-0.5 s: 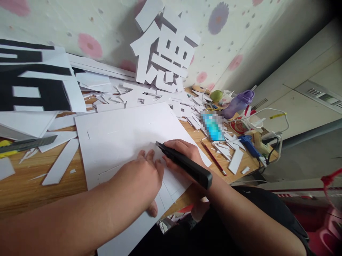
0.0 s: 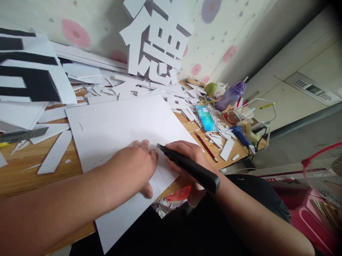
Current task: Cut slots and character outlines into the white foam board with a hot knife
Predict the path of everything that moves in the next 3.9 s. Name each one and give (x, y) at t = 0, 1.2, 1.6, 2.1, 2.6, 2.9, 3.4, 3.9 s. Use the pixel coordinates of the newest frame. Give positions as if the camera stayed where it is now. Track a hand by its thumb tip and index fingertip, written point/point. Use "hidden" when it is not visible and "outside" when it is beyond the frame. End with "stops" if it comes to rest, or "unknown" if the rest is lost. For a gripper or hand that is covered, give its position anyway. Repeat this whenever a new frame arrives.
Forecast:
black hot knife: (190, 168) (225, 225) (222, 219) (234, 217) (233, 209) (224, 176) (252, 165) (205, 210)
left hand: (145, 196)/(149, 154) (143, 187)/(143, 157) (143, 189)/(145, 160) (142, 187)/(144, 161) unknown
right hand: (169, 161)/(164, 153) (196, 205)/(195, 189) (193, 204)/(197, 187) (195, 199)/(196, 184) (193, 196)/(194, 180) (191, 185)/(188, 171) (221, 183)/(220, 178) (211, 196)/(213, 202)

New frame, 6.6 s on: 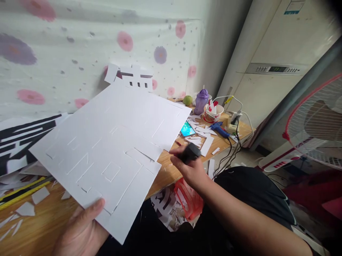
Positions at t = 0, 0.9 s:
black hot knife: (188, 153) (174, 167)
right hand: (169, 157)/(170, 156) (171, 166)/(165, 166)

